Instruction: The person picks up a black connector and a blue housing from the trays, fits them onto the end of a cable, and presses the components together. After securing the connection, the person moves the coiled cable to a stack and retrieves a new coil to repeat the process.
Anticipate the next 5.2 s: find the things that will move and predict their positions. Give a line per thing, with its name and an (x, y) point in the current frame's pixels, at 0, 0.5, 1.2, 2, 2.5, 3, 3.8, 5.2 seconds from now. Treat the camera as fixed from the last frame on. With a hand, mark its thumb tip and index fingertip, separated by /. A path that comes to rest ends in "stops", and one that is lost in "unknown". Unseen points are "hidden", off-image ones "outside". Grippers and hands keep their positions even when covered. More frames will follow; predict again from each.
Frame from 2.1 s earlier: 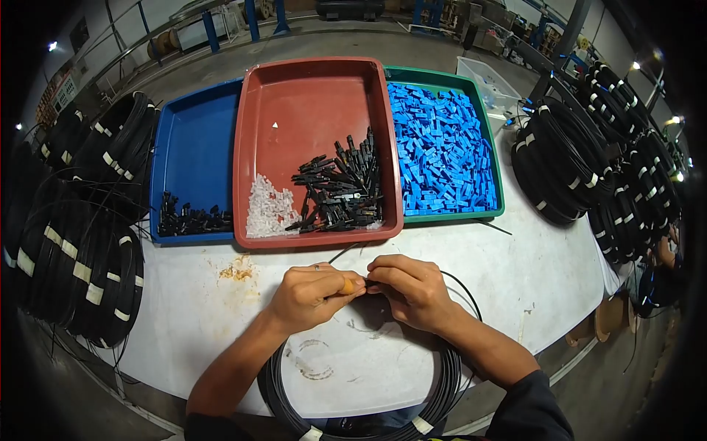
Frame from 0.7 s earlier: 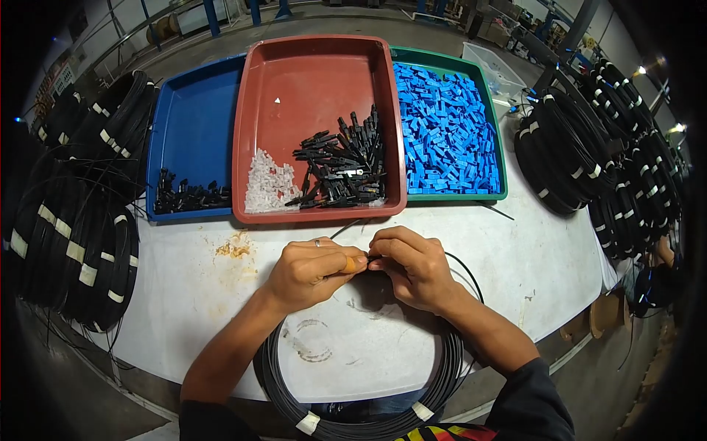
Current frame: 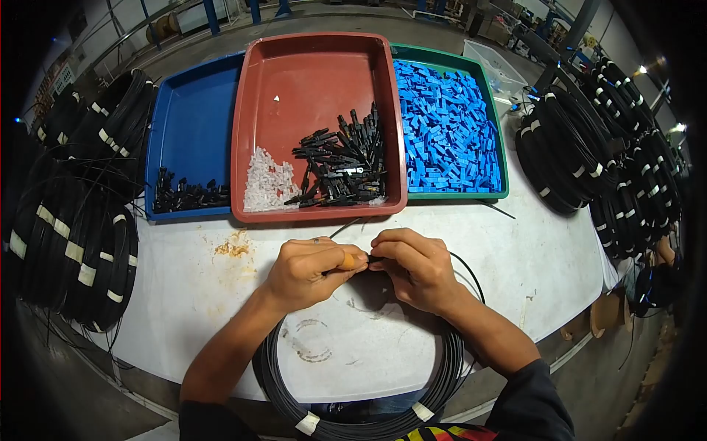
right hand: (376, 261)/(375, 250) (376, 262)/(374, 250) (373, 263)/(375, 251) (374, 262)/(374, 252) (375, 262)/(373, 251) (375, 262)/(375, 251) (376, 262)/(377, 254) (385, 273)/(372, 263)

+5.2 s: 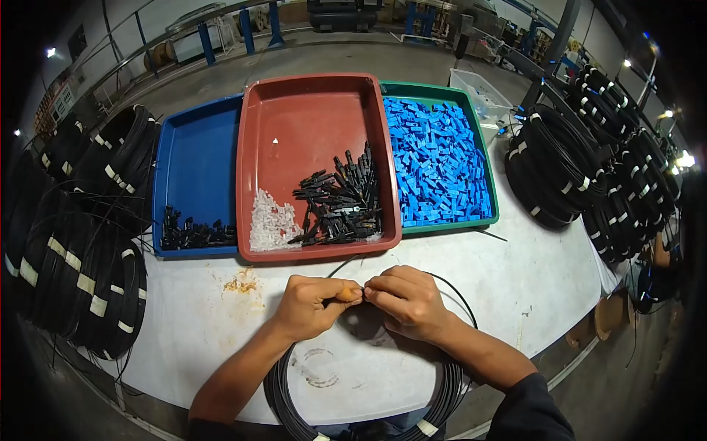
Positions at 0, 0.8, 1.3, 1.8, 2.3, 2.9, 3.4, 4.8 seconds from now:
coiled black cable with white tape: (363, 370) (363, 368) (369, 369) (367, 370) (364, 367) (368, 363) (374, 356) (364, 368)

